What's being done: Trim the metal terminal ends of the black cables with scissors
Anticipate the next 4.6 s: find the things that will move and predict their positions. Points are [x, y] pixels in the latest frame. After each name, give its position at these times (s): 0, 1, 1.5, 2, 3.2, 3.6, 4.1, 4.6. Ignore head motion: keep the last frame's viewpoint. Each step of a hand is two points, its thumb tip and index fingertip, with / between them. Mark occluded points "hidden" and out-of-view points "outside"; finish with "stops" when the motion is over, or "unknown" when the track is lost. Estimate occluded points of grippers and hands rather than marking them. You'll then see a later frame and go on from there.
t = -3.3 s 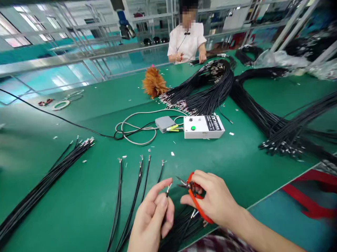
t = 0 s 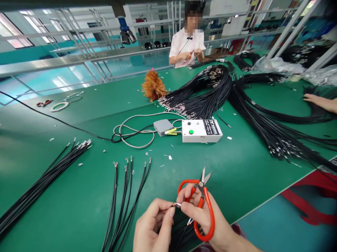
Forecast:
red-handled scissors: [200, 196] [200, 193] [203, 196] [199, 189] [200, 192] [197, 193] [190, 210] [196, 211]
black cable with metal tip: [171, 206] [170, 205] [172, 203] [172, 202] [173, 199] [168, 200] [170, 204] [173, 206]
right hand: [181, 205]/[186, 197] [183, 199]/[187, 195] [181, 200]/[189, 197] [180, 195]/[185, 190] [177, 200]/[188, 193] [180, 201]/[186, 198] [179, 228]/[199, 220] [183, 222]/[207, 217]

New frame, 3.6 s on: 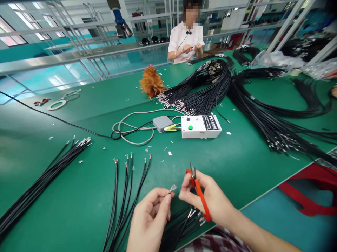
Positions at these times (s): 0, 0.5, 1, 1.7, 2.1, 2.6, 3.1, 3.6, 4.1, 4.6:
red-handled scissors: [197, 186] [190, 203] [196, 203] [193, 184] [193, 183] [195, 174] [194, 184] [195, 190] [196, 188] [186, 194]
black cable with metal tip: [168, 194] [171, 198] [173, 199] [169, 197] [169, 197] [172, 197] [168, 198] [169, 195] [165, 195] [166, 196]
left hand: [173, 194]/[174, 199] [176, 197]/[174, 208] [178, 197]/[176, 209] [173, 193]/[171, 205] [174, 197]/[173, 202] [176, 196]/[172, 205] [173, 198]/[174, 204] [170, 195]/[170, 188] [167, 192]/[167, 180] [169, 193]/[169, 182]
right hand: [180, 195]/[186, 191] [179, 220]/[199, 212] [183, 214]/[207, 209] [176, 198]/[186, 195] [173, 194]/[185, 187] [183, 173]/[185, 169] [172, 192]/[184, 188] [172, 194]/[184, 193] [177, 193]/[183, 189] [175, 202]/[188, 195]

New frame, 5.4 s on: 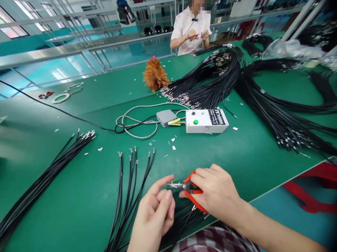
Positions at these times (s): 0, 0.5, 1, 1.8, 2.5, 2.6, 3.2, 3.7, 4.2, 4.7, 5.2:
red-handled scissors: [190, 189] [191, 190] [194, 181] [190, 187] [192, 190] [190, 189] [210, 171] [208, 172] [208, 179] [202, 195] [200, 187]
black cable with metal tip: [171, 190] [171, 191] [170, 191] [171, 192] [173, 194] [173, 192] [144, 177] stops
black cable with metal tip: hidden hidden hidden hidden hidden hidden hidden hidden [175, 204] [174, 195] [173, 195]
left hand: [174, 188]/[173, 177] [173, 187]/[173, 177] [171, 187]/[173, 177] [172, 188]/[173, 180] [178, 191]/[173, 199] [179, 191]/[174, 199] [150, 199]/[159, 190] unknown
right hand: [181, 189]/[194, 188] [180, 192]/[195, 190] [180, 188]/[197, 191] [178, 188]/[192, 190] [185, 187]/[194, 188] [185, 186]/[194, 187] [195, 167]/[201, 175] [194, 169]/[200, 177] [191, 183]/[192, 185] [179, 207]/[188, 199] [181, 206]/[186, 193]

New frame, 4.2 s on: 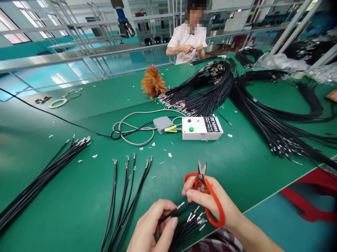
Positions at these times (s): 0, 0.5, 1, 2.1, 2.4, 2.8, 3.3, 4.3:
red-handled scissors: [203, 188] [197, 205] [194, 196] [199, 195] [196, 193] [195, 196] [188, 208] [195, 204]
black cable with metal tip: [170, 215] [168, 205] [168, 205] [165, 202] [168, 205] [167, 203] [163, 199] [158, 197]
left hand: [174, 218]/[178, 217] [171, 208]/[175, 212] [168, 208]/[173, 212] [170, 203]/[171, 206] [173, 207]/[176, 209] [172, 205]/[176, 209] [169, 197]/[169, 202] [163, 195]/[163, 203]
right hand: [185, 193]/[187, 195] [173, 219]/[183, 210] [175, 218]/[181, 204] [177, 199]/[186, 196] [173, 201]/[184, 196] [176, 196]/[182, 197] [173, 223]/[192, 215] [180, 211]/[198, 212]

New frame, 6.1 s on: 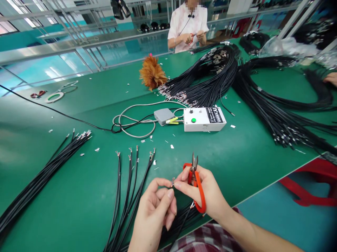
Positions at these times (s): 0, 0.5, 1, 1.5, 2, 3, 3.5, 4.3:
red-handled scissors: [195, 179] [189, 191] [185, 189] [184, 190] [192, 180] [210, 172] [211, 172] [205, 175]
black cable with metal tip: [172, 188] [170, 189] [162, 189] [165, 191] [166, 189] [137, 187] hidden hidden
black cable with metal tip: hidden hidden hidden hidden hidden [175, 208] [179, 201] [181, 192]
left hand: [175, 187]/[174, 187] [174, 187]/[174, 178] [166, 186]/[168, 176] [168, 190]/[170, 178] [170, 187]/[171, 183] unknown
right hand: [173, 186]/[183, 182] [175, 187]/[180, 187] [173, 194]/[185, 190] [174, 190]/[187, 190] [179, 183]/[190, 184] [193, 168]/[202, 174] [194, 169]/[198, 172] [192, 189]/[192, 182]

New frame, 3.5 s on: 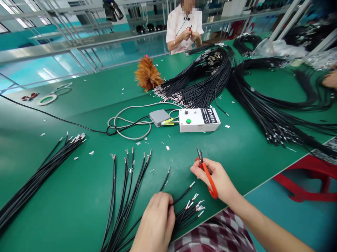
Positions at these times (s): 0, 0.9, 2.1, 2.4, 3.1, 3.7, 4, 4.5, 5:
red-handled scissors: [205, 172] [198, 175] [204, 179] [205, 180] [194, 194] [195, 193] [195, 191] [197, 174] [197, 176]
black cable with metal tip: [175, 202] [175, 193] [177, 186] [177, 186] [173, 185] [173, 185] [167, 182] [172, 185] [177, 194]
left hand: [170, 204]/[175, 209] [180, 194]/[184, 200] [174, 193]/[179, 189] [180, 188]/[180, 195] [178, 184]/[178, 188] [178, 189]/[180, 193] [173, 185]/[173, 188] [178, 188]/[180, 191] [179, 190]/[181, 203]
right hand: [188, 170]/[193, 173] [186, 189]/[187, 182] [183, 184]/[192, 181] [183, 181]/[192, 180] [179, 201]/[196, 198] [177, 202]/[197, 201] [180, 198]/[203, 198] [175, 182]/[184, 178] [178, 188]/[188, 182]

